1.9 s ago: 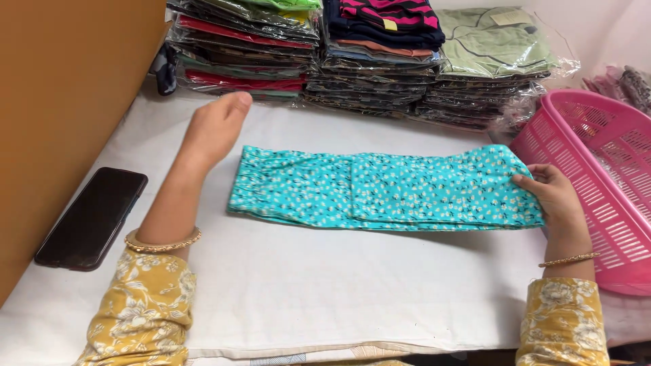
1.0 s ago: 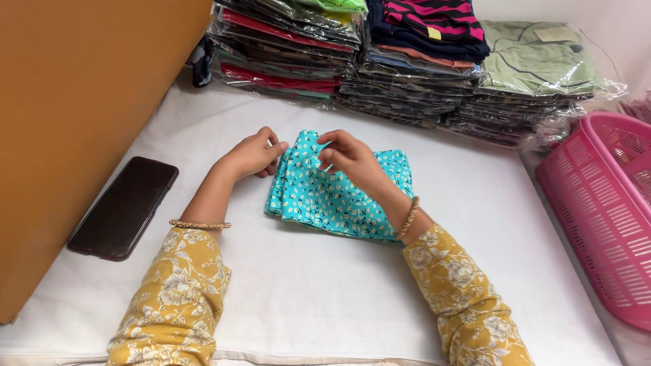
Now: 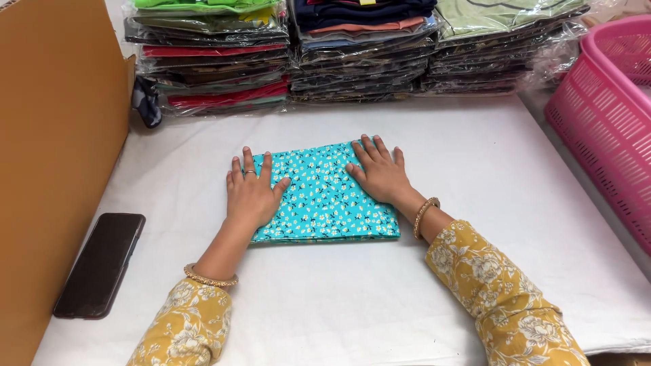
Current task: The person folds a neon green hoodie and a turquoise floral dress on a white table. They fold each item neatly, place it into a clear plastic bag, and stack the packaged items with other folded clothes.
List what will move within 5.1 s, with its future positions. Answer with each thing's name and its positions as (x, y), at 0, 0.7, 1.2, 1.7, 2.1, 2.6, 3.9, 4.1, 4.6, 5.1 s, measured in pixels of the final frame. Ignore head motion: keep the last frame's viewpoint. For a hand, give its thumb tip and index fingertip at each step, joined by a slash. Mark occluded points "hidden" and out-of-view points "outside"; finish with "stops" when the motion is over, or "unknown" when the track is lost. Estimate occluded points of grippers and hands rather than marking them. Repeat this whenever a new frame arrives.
turquoise floral dress: (320, 193) (312, 186) (389, 55) (351, 176) (340, 177) (339, 165) (359, 158) (362, 158) (364, 172) (364, 172)
clear plastic bag: hidden hidden hidden hidden hidden hidden hidden hidden (423, 152) (335, 225)
left hand: (287, 177)/(267, 151) (269, 171)/(252, 160) (370, 84)/(366, 53) (320, 229)/(315, 197) (323, 219)/(310, 214) (355, 222)/(330, 183) (334, 222)/(340, 200) (338, 217)/(340, 200) (351, 195)/(332, 161) (311, 184)/(342, 136)
right hand: (347, 168)/(353, 142) (381, 225)/(365, 209) (430, 164)/(425, 161) (412, 179)/(411, 172) (373, 183)/(385, 177) (357, 190)/(355, 178) unknown

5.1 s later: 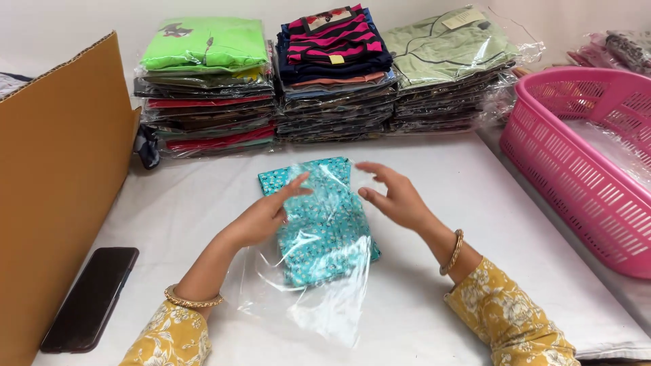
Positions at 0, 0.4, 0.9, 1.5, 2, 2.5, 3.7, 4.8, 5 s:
turquoise floral dress: (318, 221) (318, 221) (318, 221) (305, 203) (368, 211) (362, 200) (366, 252) (329, 223) (333, 236)
clear plastic bag: (305, 254) (310, 238) (289, 186) (273, 198) (265, 197) (270, 204) (269, 193) (265, 178) (272, 181)
left hand: (282, 217)/(307, 173) (282, 148)/(303, 129) (332, 210)/(332, 179) (331, 229)/(351, 214) (315, 233)/(322, 224) (332, 254)/(337, 242) (310, 233)/(333, 202) (297, 215)/(319, 173) (298, 224)/(324, 188)
right hand: (358, 195)/(354, 170) (372, 183)/(371, 186) (363, 180)/(349, 197) (339, 222)/(351, 183) (411, 205)/(396, 195) (371, 240)/(391, 213) (419, 257)/(400, 250) (368, 203)/(361, 205) (355, 234)/(354, 231)

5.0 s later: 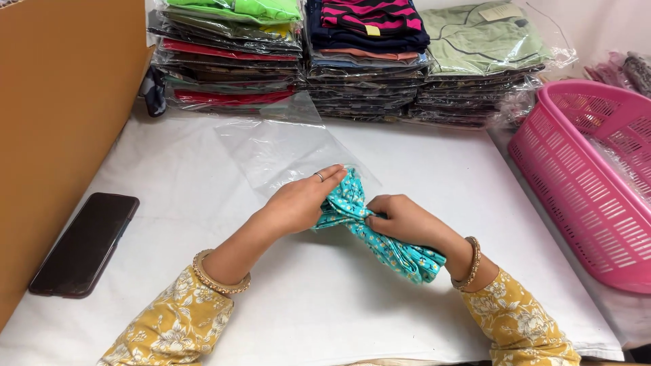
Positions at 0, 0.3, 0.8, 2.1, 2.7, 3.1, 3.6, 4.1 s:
turquoise floral dress: (368, 224) (338, 182) (337, 197) (297, 175) (294, 174) (298, 174) (321, 180) (331, 183)
clear plastic bag: (290, 155) (301, 152) (296, 167) (294, 175) (303, 178) (306, 178) (334, 193) (341, 193)
left hand: (310, 204)/(343, 171) (325, 210)/(367, 168) (340, 231)/(377, 186) (352, 247)/(385, 218) (358, 251)/(395, 220) (357, 255)/(395, 221) (351, 229)/(346, 195) (306, 189)/(295, 158)
right hand: (367, 223)/(364, 220) (364, 202)/(363, 193) (360, 212)/(360, 210) (318, 209)/(307, 183) (283, 210)/(275, 183) (307, 211)/(295, 190) (333, 210)/(327, 187) (352, 217)/(342, 198)

